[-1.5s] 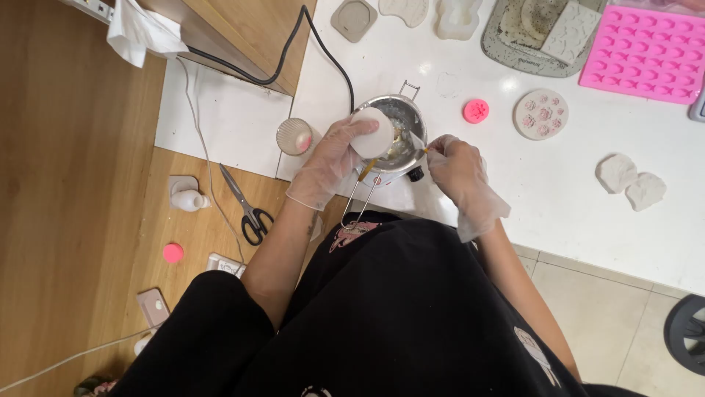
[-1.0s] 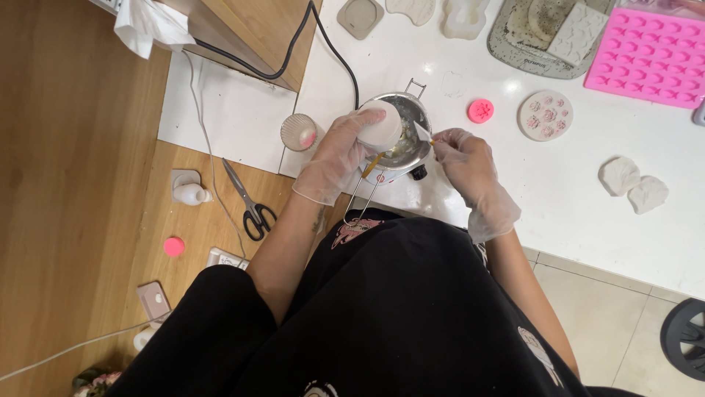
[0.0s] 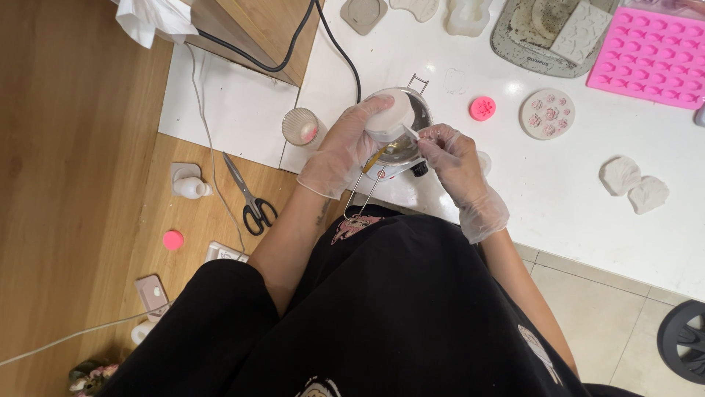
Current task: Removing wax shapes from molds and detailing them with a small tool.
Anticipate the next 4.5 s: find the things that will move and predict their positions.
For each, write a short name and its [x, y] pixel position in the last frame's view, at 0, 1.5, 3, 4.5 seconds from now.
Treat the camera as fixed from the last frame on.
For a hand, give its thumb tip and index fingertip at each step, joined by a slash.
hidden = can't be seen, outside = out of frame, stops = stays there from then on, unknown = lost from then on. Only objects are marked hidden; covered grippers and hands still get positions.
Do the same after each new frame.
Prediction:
round white silicone mold: [390, 115] [384, 106] [383, 108] [398, 93]
yellow sculpting tool with white tips: [432, 144] [453, 140] [471, 120] [434, 129]
left hand: [389, 102]/[387, 98] [389, 94]/[377, 89] [388, 95]/[378, 86] [387, 73]/[387, 63]
right hand: [422, 147]/[416, 145] [437, 141]/[430, 139] [460, 128]/[458, 118] [429, 132]/[423, 124]

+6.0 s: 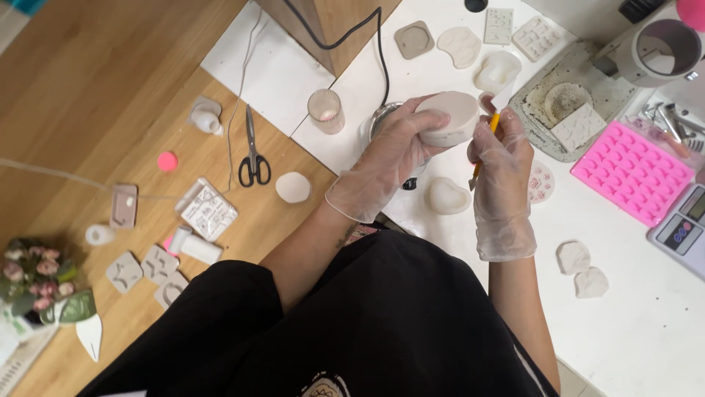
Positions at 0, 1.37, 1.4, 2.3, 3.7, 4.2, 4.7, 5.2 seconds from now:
round white silicone mold: [448, 118] [423, 132] [423, 132] [449, 123] [443, 81] [442, 75] stops
yellow sculpting tool with white tips: [486, 146] [507, 222] [505, 225] [487, 231] stops
left hand: [445, 116]/[440, 95] [420, 128]/[417, 112] [422, 128]/[419, 112] [419, 85]/[452, 90] [418, 75]/[459, 41] [420, 74]/[456, 32] [418, 77]/[451, 35] [420, 75]/[457, 32]
right hand: [477, 129]/[482, 107] [495, 228]/[512, 213] [492, 236]/[512, 221] [425, 147]/[478, 105] [450, 103]/[477, 81] [450, 99]/[469, 70] [443, 97]/[450, 85] [446, 96]/[468, 64]

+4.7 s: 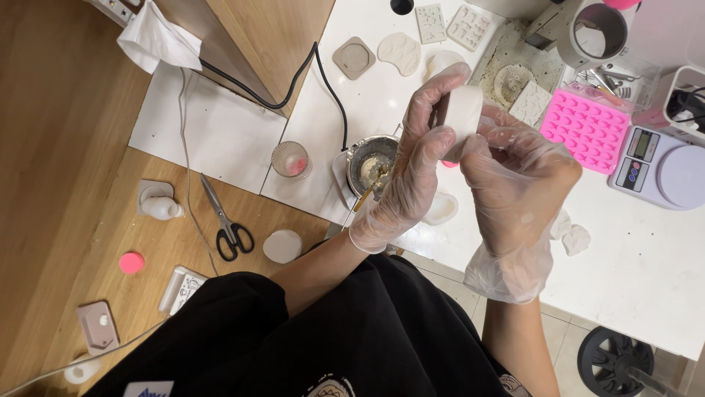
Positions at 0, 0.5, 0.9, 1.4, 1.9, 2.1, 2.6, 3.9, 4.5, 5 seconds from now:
round white silicone mold: [460, 121] [463, 118] [459, 135] [468, 129] [481, 131] [481, 131] [471, 121] [492, 175] [494, 167] [497, 186]
left hand: [446, 135]/[461, 78] [449, 133]/[465, 73] [433, 115]/[474, 77] [454, 123]/[481, 68] [466, 133]/[499, 74] [467, 134]/[499, 79] [444, 114]/[472, 60] [469, 179]/[542, 143] [494, 212]/[521, 116] [493, 227]/[535, 147]
right hand: [472, 144]/[474, 129] [476, 144]/[489, 106] [487, 149]/[528, 114] [467, 162]/[500, 121] [480, 162]/[507, 122] [479, 163]/[508, 125] [446, 168]/[494, 113] [503, 193]/[545, 170] [533, 193]/[550, 156] [537, 209]/[553, 176]

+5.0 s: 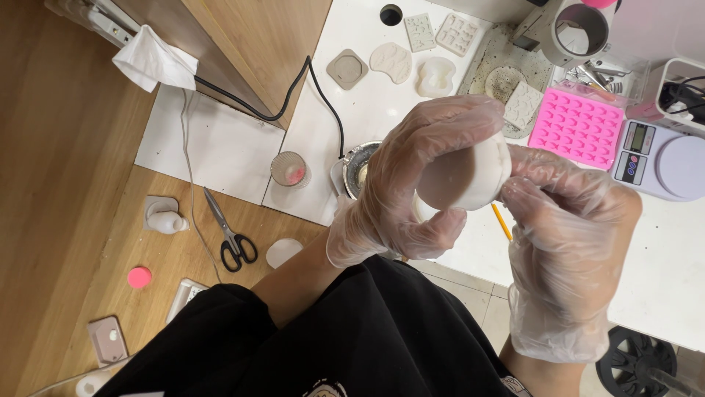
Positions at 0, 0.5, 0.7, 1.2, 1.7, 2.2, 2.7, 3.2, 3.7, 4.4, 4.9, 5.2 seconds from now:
round white silicone mold: [465, 171] [465, 174] [456, 147] [449, 147] [449, 151] [457, 153] [457, 152] [462, 175] [465, 177] [457, 123] [480, 139] [483, 143]
left hand: [464, 211]/[487, 129] [464, 219]/[496, 129] [440, 133]/[469, 52] [442, 145]/[481, 75] [445, 161]/[482, 92] [457, 169]/[488, 96] [464, 182]/[486, 103] [474, 208]/[499, 125] [479, 209]/[503, 124] [427, 83]/[484, 86] [455, 107]/[497, 87] [469, 111]/[508, 96]
right hand: [507, 192]/[519, 159] [496, 196]/[513, 166] [462, 182]/[481, 149] [457, 185]/[474, 150] [464, 189]/[479, 153] [475, 187]/[486, 150] [470, 187]/[487, 153] [487, 191]/[498, 160] [501, 197]/[505, 162] [464, 166]/[483, 128] [491, 182]/[516, 147] [499, 176]/[511, 143]

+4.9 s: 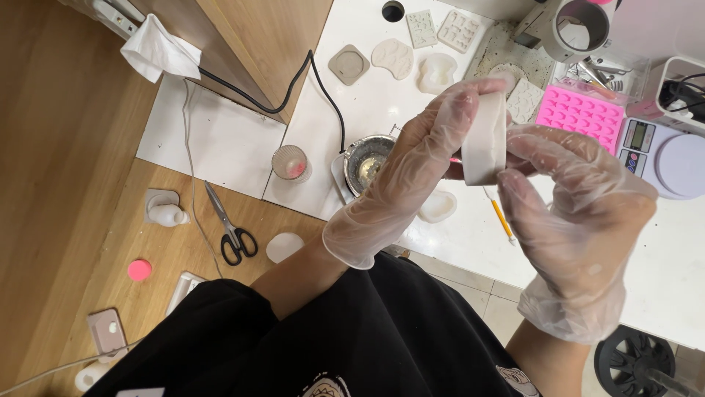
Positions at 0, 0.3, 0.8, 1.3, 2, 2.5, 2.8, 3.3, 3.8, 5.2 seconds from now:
round white silicone mold: [484, 138] [486, 142] [484, 141] [497, 140] [412, 136] [498, 155] [604, 161] [657, 170] [516, 155] [362, 154]
yellow sculpting tool with white tips: [501, 217] [501, 217] [501, 217] [501, 217] [501, 217] [501, 215] outside outside [698, 209] [391, 204]
left hand: [459, 105]/[500, 85] [473, 110]/[511, 94] [470, 113]/[494, 90] [500, 110]/[525, 91] [391, 100]/[419, 106] [494, 125]/[499, 125] [603, 136]/[598, 106] [670, 175]/[639, 102] [508, 136]/[512, 105] [340, 139]/[348, 129]
right hand: [494, 181]/[520, 146] [503, 175]/[515, 142] [491, 169]/[505, 147] [512, 166]/[519, 146] [567, 207]/[569, 195] [492, 230]/[493, 202] [662, 223]/[692, 191] outside [598, 181]/[619, 179] [363, 163]/[362, 178]

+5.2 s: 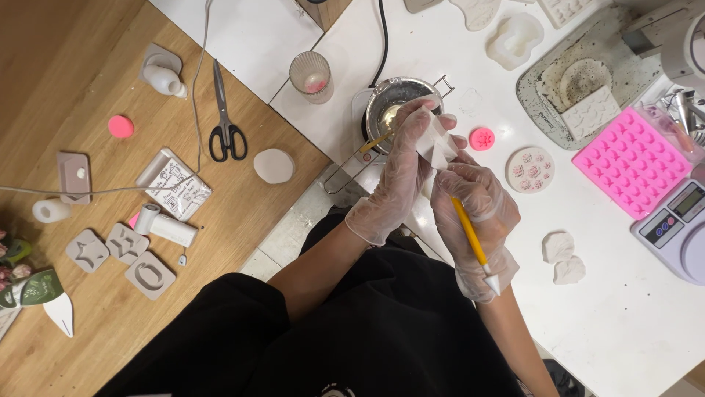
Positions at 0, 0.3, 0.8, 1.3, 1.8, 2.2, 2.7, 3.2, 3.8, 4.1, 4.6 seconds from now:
round white silicone mold: [434, 139] [436, 136] [438, 135] [439, 134] [444, 132] [446, 132] [448, 137] [437, 135] [419, 129] [424, 129] [439, 116]
yellow sculpting tool with white tips: [466, 225] [459, 228] [451, 229] [445, 229] [445, 229] [452, 230] [477, 221] [472, 207] [452, 193] [461, 190] [517, 181]
left hand: [422, 112]/[428, 102] [422, 109]/[427, 97] [429, 112]/[428, 95] [433, 115]/[428, 97] [436, 111]/[433, 95] [437, 108]/[436, 92] [441, 106]/[452, 93] [439, 100]/[440, 90] [429, 102]/[422, 96] [428, 100]/[423, 96] [422, 94]/[423, 82]
right hand: [445, 158]/[440, 176] [445, 157]/[443, 175] [444, 158]/[438, 179] [436, 153]/[432, 178] [440, 149]/[438, 173] [443, 149]/[442, 178] [456, 164]/[459, 150] [447, 149]/[447, 137] [434, 143]/[433, 136] [441, 140]/[441, 130] [474, 126]/[477, 129]

